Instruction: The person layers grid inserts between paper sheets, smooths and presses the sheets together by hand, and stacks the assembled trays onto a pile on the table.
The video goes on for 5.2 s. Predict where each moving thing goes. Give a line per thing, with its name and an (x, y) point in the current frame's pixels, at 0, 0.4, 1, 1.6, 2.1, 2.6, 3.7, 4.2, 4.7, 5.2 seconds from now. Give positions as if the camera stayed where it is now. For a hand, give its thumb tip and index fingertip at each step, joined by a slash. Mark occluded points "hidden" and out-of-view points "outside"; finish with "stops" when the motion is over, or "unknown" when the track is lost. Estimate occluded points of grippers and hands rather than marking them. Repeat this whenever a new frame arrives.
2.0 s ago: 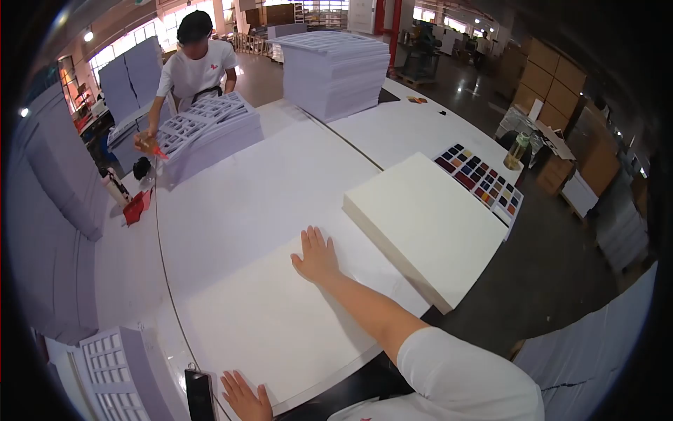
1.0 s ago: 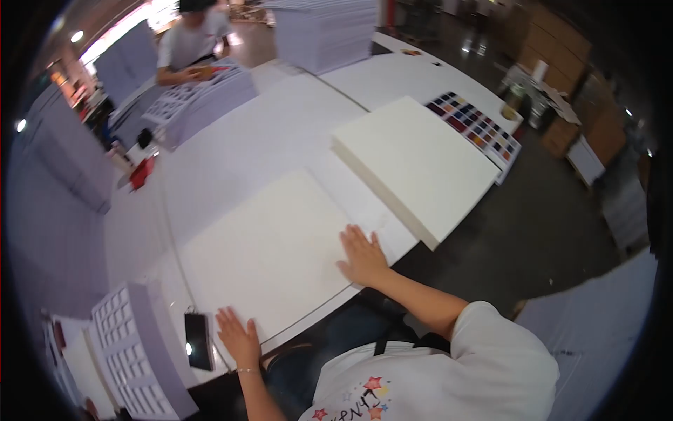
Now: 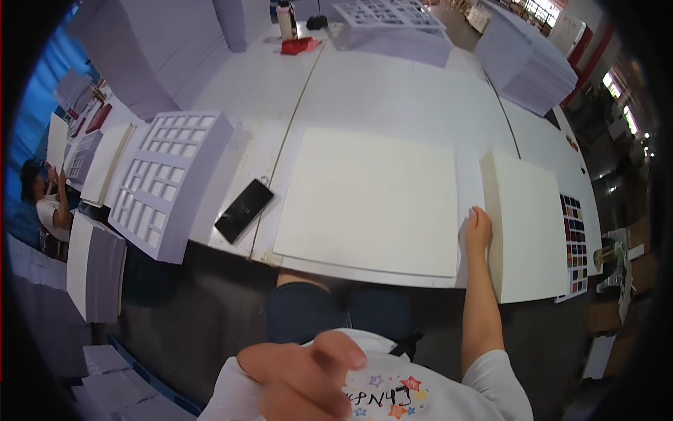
lavender foam grid insert: (387, 14) (387, 14) (406, 125) (381, 169) (371, 198) (371, 201) (364, 204) hidden hidden hidden
white paper sheet: (529, 224) (529, 224) (529, 224) (529, 224) (529, 224) (529, 229) (463, 173) (380, 180) (378, 191) (380, 193)
left hand: outside outside (307, 264)/(281, 229) (302, 264)/(267, 231) (295, 261)/(269, 232) (290, 257)/(271, 236) (292, 260)/(267, 233) (289, 260)/(260, 233) (288, 258)/(261, 233) (287, 256)/(280, 245)
right hand: (474, 213)/(474, 208) (474, 212)/(474, 208) (449, 172)/(452, 160) (440, 236)/(439, 223) (443, 283)/(463, 247) (507, 275)/(537, 279) (506, 260)/(513, 246) (464, 234)/(472, 210) (461, 237)/(468, 216) (461, 240)/(470, 218)

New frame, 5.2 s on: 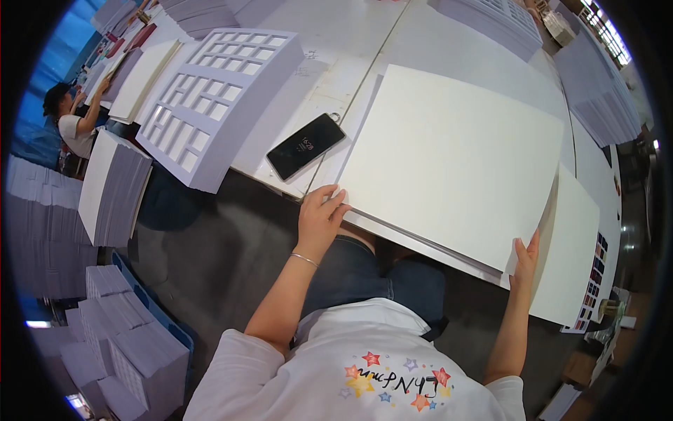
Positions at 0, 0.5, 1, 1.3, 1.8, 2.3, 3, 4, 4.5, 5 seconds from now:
white paper sheet: (454, 166) (460, 171) (458, 172) (458, 175) (457, 179) (456, 180) (447, 168) (448, 166) (448, 171) (441, 171)
left hand: (348, 208)/(343, 194) (346, 208)/(343, 194) (346, 208)/(342, 192) (345, 208)/(341, 191) (343, 207)/(340, 191) (341, 206)/(339, 191) (393, 138)/(380, 115) (418, 111)/(397, 85) stops
right hand: (518, 240)/(530, 221) (515, 243)/(530, 223) (509, 239)/(524, 221) (505, 239)/(522, 221) (500, 243)/(517, 221) (496, 244)/(515, 222) (499, 245)/(512, 221) (499, 247)/(517, 223) (503, 243)/(518, 225) (507, 157)/(518, 154)

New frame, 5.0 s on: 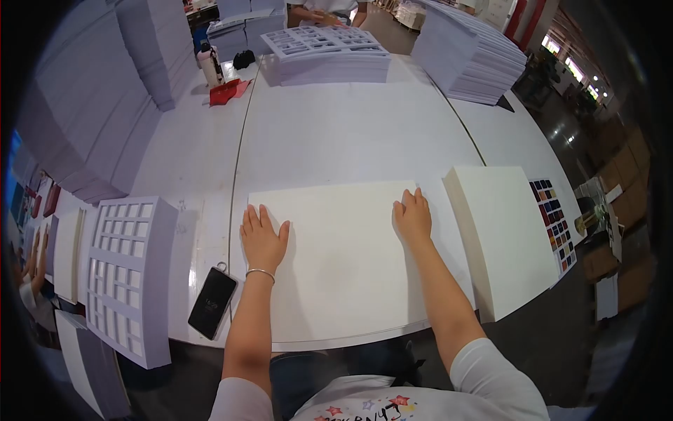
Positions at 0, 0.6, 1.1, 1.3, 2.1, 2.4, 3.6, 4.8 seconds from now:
left hand: (285, 224)/(260, 207) (290, 243)/(268, 221) (303, 318)/(279, 294) (302, 318)/(279, 293) (285, 342)/(254, 321) (277, 344)/(253, 329) unknown
right hand: (396, 204)/(408, 192) (397, 203)/(407, 192) (379, 221)/(389, 201) (331, 310)/(333, 279) (427, 284)/(441, 261) (438, 285)/(446, 264) (463, 251)/(454, 247) unknown

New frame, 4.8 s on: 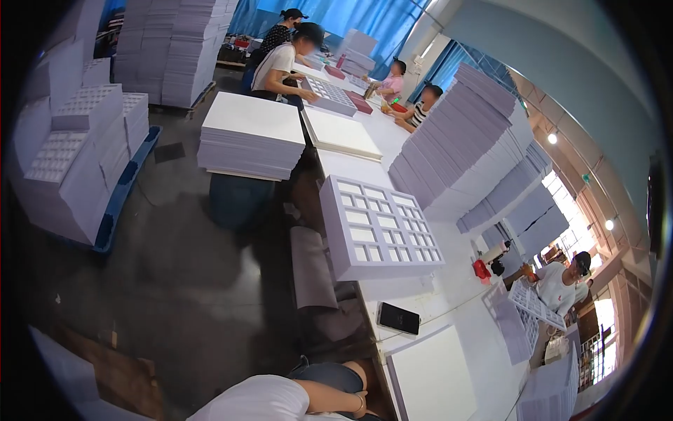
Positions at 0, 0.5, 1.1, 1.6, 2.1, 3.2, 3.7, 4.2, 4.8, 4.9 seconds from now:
lavender foam grid insert: (538, 305) (538, 305) (538, 305) (504, 349) (506, 345) hidden hidden (458, 374) (490, 379) (487, 383)

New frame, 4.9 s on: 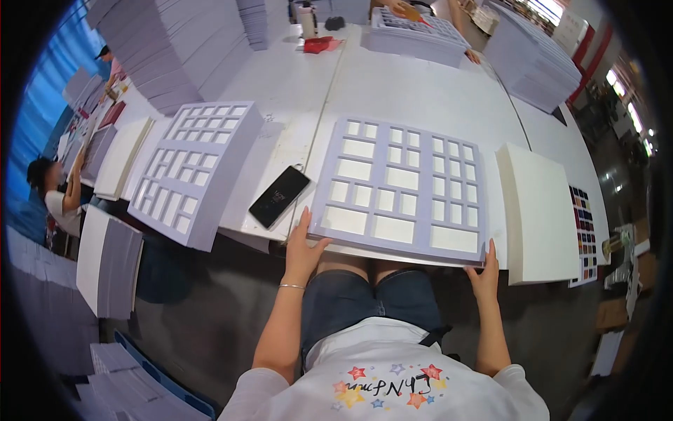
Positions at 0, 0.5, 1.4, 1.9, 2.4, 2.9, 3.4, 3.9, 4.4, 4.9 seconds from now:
white paper sheet: (542, 214) (544, 216) (544, 181) (413, 170) (410, 174) (410, 179) (412, 181) (410, 189) stops
left hand: (329, 241)/(306, 208) (329, 241)/(309, 214) (329, 241)/(308, 214) (328, 240)/(299, 211) (327, 238)/(300, 213) (326, 239)/(317, 226) stops
right hand: (468, 269)/(492, 240) (536, 258)/(561, 269) (549, 259)/(559, 254) (497, 215)/(506, 193) (490, 215)/(500, 193) (490, 216)/(500, 195) (492, 221)/(503, 199) (487, 222)/(497, 200) (483, 224)/(494, 201) unknown

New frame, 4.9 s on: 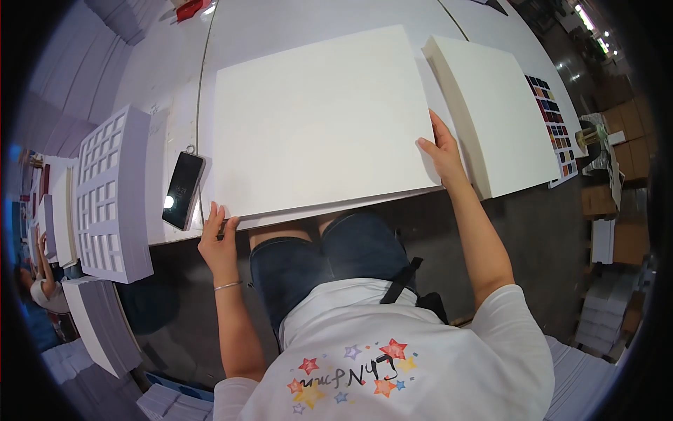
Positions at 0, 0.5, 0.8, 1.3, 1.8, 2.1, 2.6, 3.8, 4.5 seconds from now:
white paper sheet: (321, 124) (321, 129) (319, 128) (319, 129) (299, 117) (306, 118) stops
left hand: (234, 219)/(221, 208) (233, 219)/(221, 206) (233, 218)/(221, 207) (236, 218)/(226, 210) (229, 135)/(218, 125) (244, 121)/(229, 114) (246, 93)/(226, 86) unknown

